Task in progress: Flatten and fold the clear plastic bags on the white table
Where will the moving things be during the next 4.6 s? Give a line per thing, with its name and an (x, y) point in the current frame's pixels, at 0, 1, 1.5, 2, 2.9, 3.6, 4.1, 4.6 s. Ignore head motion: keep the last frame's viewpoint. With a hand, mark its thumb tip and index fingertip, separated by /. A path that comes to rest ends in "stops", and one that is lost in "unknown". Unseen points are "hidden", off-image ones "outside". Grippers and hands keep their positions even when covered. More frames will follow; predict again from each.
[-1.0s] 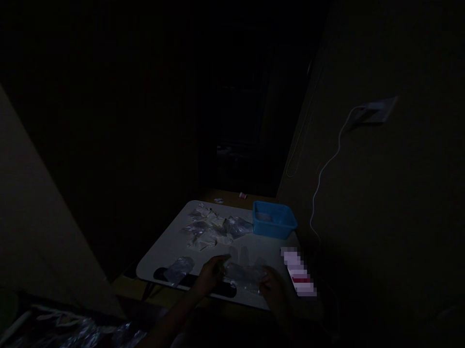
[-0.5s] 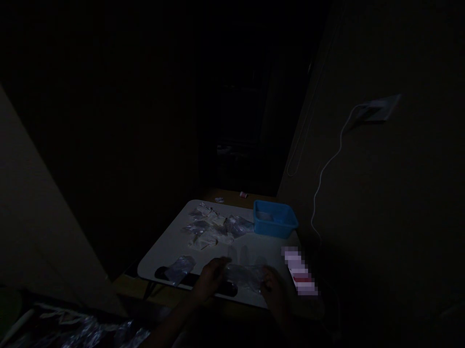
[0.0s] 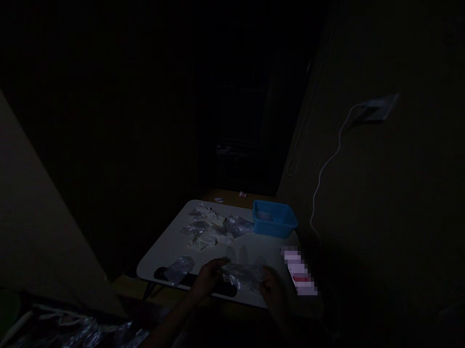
clear plastic bag: (244, 273) (246, 269) (248, 265) (249, 266) (247, 267) (249, 270) (251, 271) (254, 274)
left hand: (223, 271)/(228, 263) (224, 279)/(231, 268) (223, 276)/(231, 266) (229, 270)/(234, 266) (228, 271)/(231, 269) (227, 271)/(230, 267) (227, 273)/(232, 268) (238, 273)/(245, 262)
right hand: (263, 283)/(259, 268) (260, 262)/(255, 265) (260, 251)/(260, 243) (275, 284)/(274, 276) (262, 279)/(261, 268) (267, 283)/(265, 273) (270, 294)/(266, 281) (272, 289)/(267, 277)

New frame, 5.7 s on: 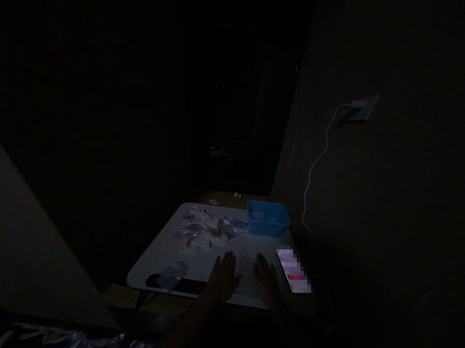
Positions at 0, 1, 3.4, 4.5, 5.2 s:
left hand: (240, 276)/(236, 257) (238, 271)/(237, 251) (225, 267)/(228, 271) (231, 284)/(237, 264) (233, 280)/(237, 263)

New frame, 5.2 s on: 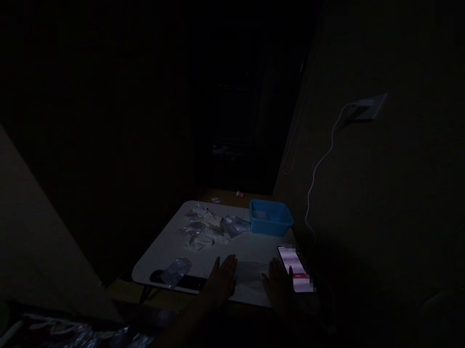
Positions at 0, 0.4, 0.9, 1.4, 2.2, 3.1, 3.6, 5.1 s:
clear plastic bag: (249, 276) (246, 274) (247, 274) (247, 272) (247, 276) (240, 256) (241, 253) (240, 265)
left hand: (235, 277)/(239, 261) (234, 280)/(238, 262) (234, 277)/(239, 261) (235, 278)/(239, 260) (235, 269)/(234, 252) (236, 250)/(236, 255) (234, 253)/(236, 256) (240, 270)/(245, 253)
right hand: (262, 274)/(267, 262) (235, 278)/(235, 262) (255, 276)/(258, 262) (259, 268)/(253, 256) (248, 269)/(245, 267) (242, 258)/(242, 262) (244, 258)/(245, 264) (240, 265)/(239, 251)

